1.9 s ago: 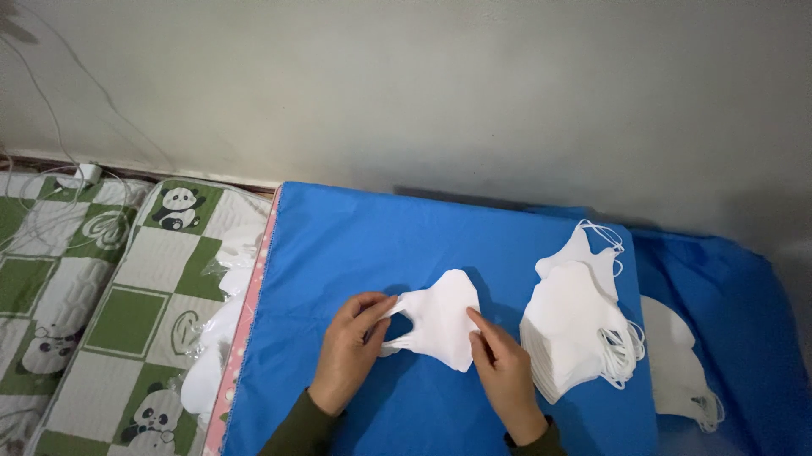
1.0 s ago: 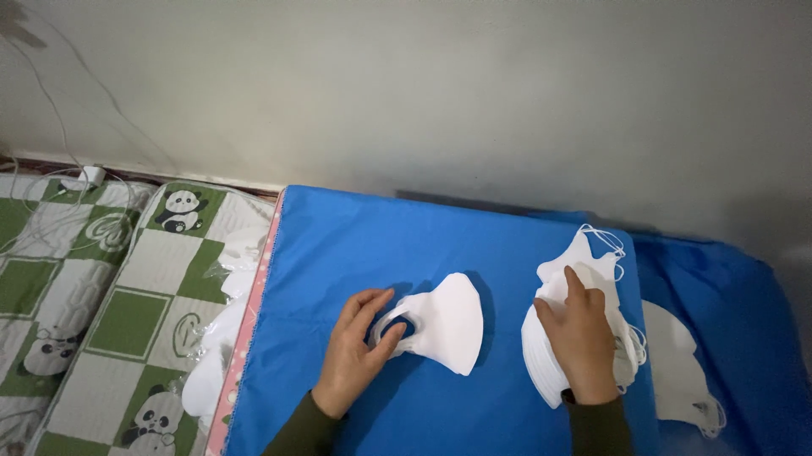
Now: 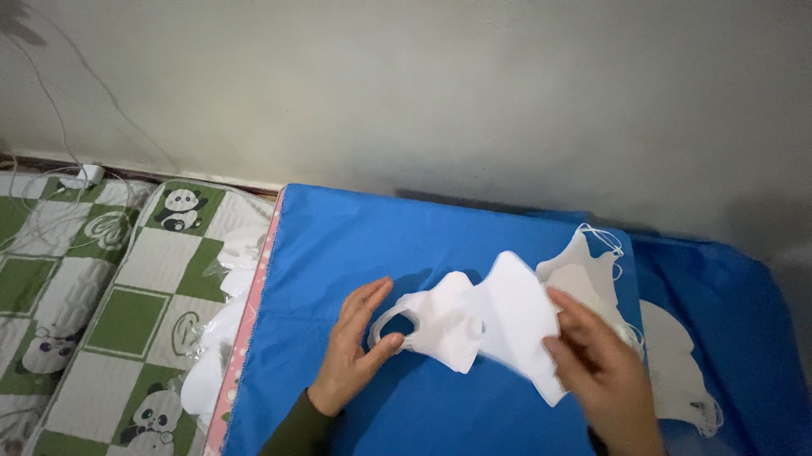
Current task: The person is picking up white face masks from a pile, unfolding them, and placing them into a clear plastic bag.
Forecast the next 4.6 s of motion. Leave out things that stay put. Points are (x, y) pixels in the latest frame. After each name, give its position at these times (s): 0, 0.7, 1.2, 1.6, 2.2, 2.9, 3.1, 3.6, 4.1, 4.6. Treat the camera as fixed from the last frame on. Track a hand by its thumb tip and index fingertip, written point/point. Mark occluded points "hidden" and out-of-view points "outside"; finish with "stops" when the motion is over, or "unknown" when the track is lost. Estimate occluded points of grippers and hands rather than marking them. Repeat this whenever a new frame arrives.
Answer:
white face mask: (516, 313) (452, 320) (445, 322) (444, 324) hidden hidden hidden hidden hidden hidden
white face mask: hidden (573, 318) (573, 318) (573, 318) (573, 318) (569, 308) (568, 309) (522, 309) (457, 323) (452, 323)
left hand: (402, 337)/(392, 287) (392, 327)/(396, 302) (393, 328)/(396, 306) (398, 335)/(402, 300) (399, 328)/(396, 297) (402, 327)/(391, 294) (402, 327)/(393, 295) (403, 331)/(395, 289) (402, 347)/(401, 302) (393, 325)/(395, 300)
right hand: (549, 346)/(553, 295) (481, 343)/(485, 309) (473, 342)/(477, 312) (470, 344)/(475, 311) (493, 338)/(503, 307) (543, 304)/(563, 275) (563, 307)/(566, 275) (550, 335)/(551, 294) (494, 347)/(502, 310) (483, 345)/(492, 311)

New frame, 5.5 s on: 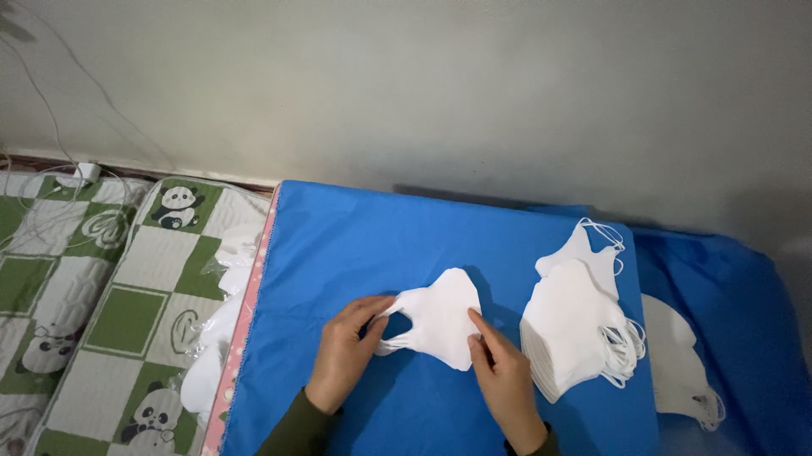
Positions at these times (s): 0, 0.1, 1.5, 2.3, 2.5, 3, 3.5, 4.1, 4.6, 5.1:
white face mask: (570, 314) (570, 314) (568, 312) (565, 312) (564, 312) (565, 311) (588, 313) (465, 317) (441, 312) hidden
left hand: (386, 323)/(393, 299) (385, 322)/(392, 299) (397, 324)/(387, 288) (396, 325)/(386, 286) (396, 325)/(384, 287) (397, 325)/(387, 286) (396, 323)/(386, 284) (401, 340)/(399, 284) (386, 316)/(393, 291) (439, 306)/(414, 268)
right hand: (468, 343)/(474, 310) (469, 344)/(476, 309) (547, 304)/(556, 269) (547, 321)/(550, 277) (549, 319)/(549, 281) (546, 324)/(552, 284) (606, 303)/(603, 279) (488, 337)/(497, 302) (464, 326)/(469, 295) (460, 324)/(485, 286)

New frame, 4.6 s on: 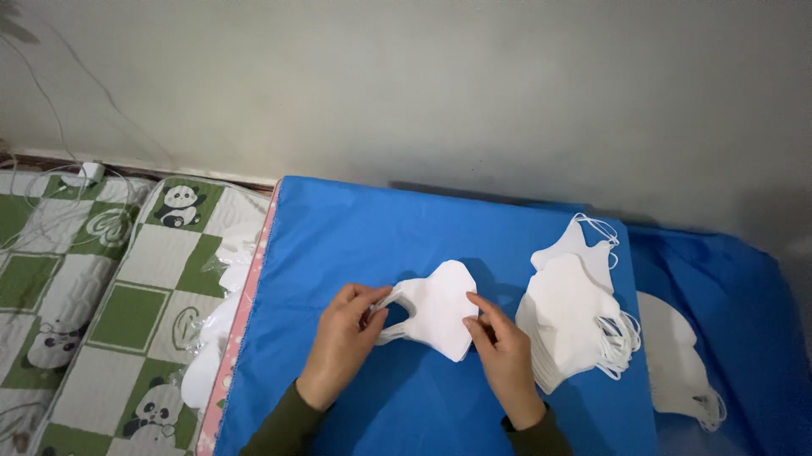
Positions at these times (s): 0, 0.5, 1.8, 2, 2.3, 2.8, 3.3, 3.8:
left hand: (385, 315)/(392, 290) (438, 305)/(414, 268) (451, 330)/(440, 290) (452, 331)/(440, 292) (444, 333)/(443, 299) (457, 329)/(444, 303) (458, 329)/(446, 306) (400, 340)/(404, 307)
right hand: (463, 325)/(468, 294) (459, 323)/(484, 286) (455, 351)/(489, 287) (451, 355)/(480, 293) (452, 352)/(486, 298) (462, 361)/(485, 286) (471, 356)/(482, 287) (480, 328)/(478, 307)

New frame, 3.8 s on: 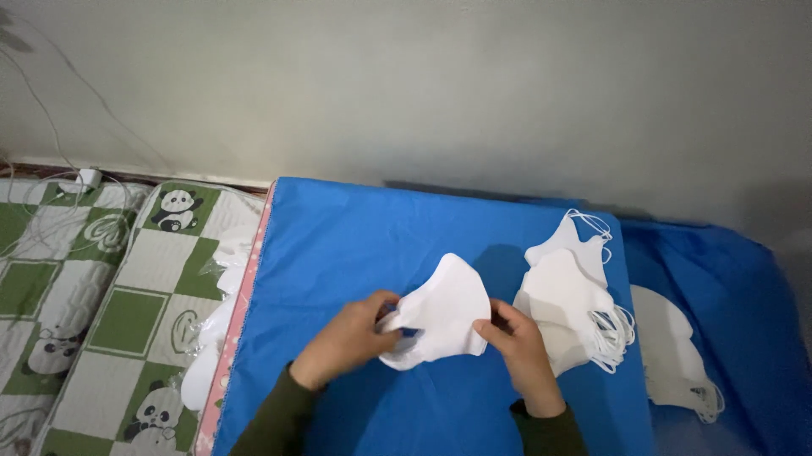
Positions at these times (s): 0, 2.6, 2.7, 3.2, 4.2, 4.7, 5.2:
stack of white face masks: (447, 312) (443, 303) (443, 303) (443, 303) (448, 324) (425, 328) (423, 324)
clear plastic bag: hidden (664, 359) (525, 303) (427, 244) (383, 225) (406, 246) (407, 243)
left hand: (396, 338)/(400, 306) (383, 288)/(386, 268) (390, 298)/(414, 266) (361, 246)/(375, 226) (397, 259)/(402, 235) (407, 301)/(414, 281) (408, 283)/(416, 263)
right hand: (476, 325)/(473, 305) (717, 361)/(722, 364) (470, 326)/(478, 315) (492, 302)/(507, 271) (463, 332)/(479, 304) (439, 329)/(443, 298) (436, 326)/(443, 291)

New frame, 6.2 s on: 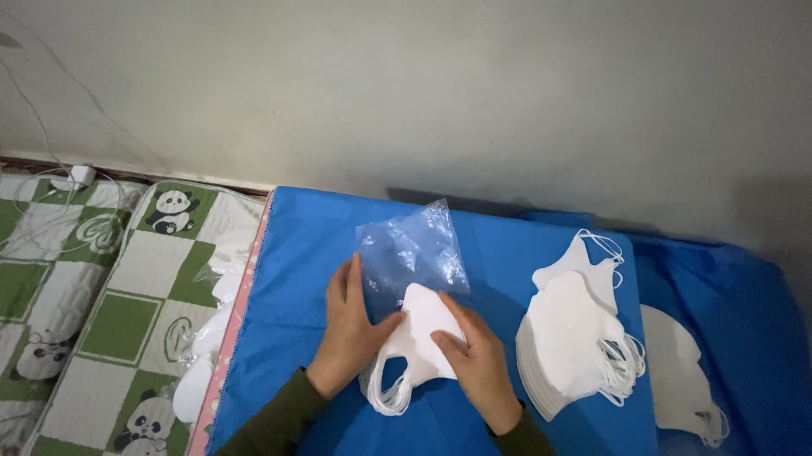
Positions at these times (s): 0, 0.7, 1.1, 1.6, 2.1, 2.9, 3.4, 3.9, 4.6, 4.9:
stack of white face masks: (424, 337) (424, 333) (418, 325) (415, 306) (417, 292) (418, 298) (412, 276) (401, 250) (401, 258) (403, 259)
clear plastic bag: (411, 258) (414, 258) (408, 262) (407, 257) (401, 252) (405, 254) (397, 253) (393, 251) (396, 263) (398, 264)
left hand: (402, 317)/(358, 257) (407, 324)/(401, 300) (398, 315)/(393, 294) (380, 304)/(393, 290) (384, 311)/(390, 283) (386, 322)/(385, 276) (393, 332)/(394, 279) (392, 331)/(373, 273) (376, 311)/(360, 259) (372, 304)/(374, 268)
right hand: (433, 338)/(442, 296) (440, 331)/(454, 292) (424, 378)/(421, 306) (441, 312)/(428, 280) (438, 310)/(413, 272) (424, 312)/(415, 285) (419, 287)/(389, 249) (398, 269)/(374, 225) (418, 312)/(397, 272) (420, 317)/(408, 280)

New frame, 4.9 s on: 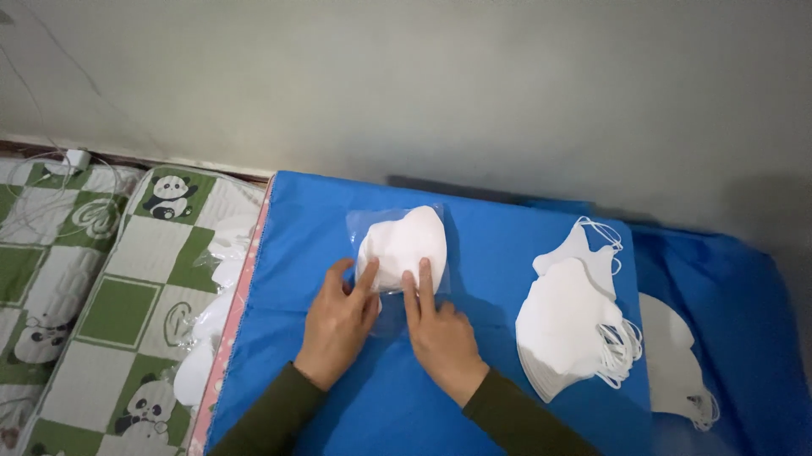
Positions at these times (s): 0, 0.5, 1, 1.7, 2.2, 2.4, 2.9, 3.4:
stack of white face masks: (405, 252) (404, 256) (411, 253) (411, 250) (412, 254) (410, 251) (408, 254) (401, 286)
clear plastic bag: (400, 257) (401, 258) (408, 257) (409, 253) (408, 252) (406, 250) (403, 253) (393, 287)
left hand: (373, 297)/(375, 261) (384, 318)/(382, 275) (373, 290)/(374, 281) (378, 322)/(376, 292) (368, 289)/(365, 286) (368, 282)/(362, 283) (371, 282)/(349, 244) (373, 326)/(381, 292)
right hand: (421, 310)/(410, 274) (430, 338)/(422, 311) (443, 336)/(432, 305) (452, 301)/(446, 292) (450, 281)/(447, 284) (445, 273)/(443, 281) (444, 276)/(444, 284) (449, 301)/(457, 280)

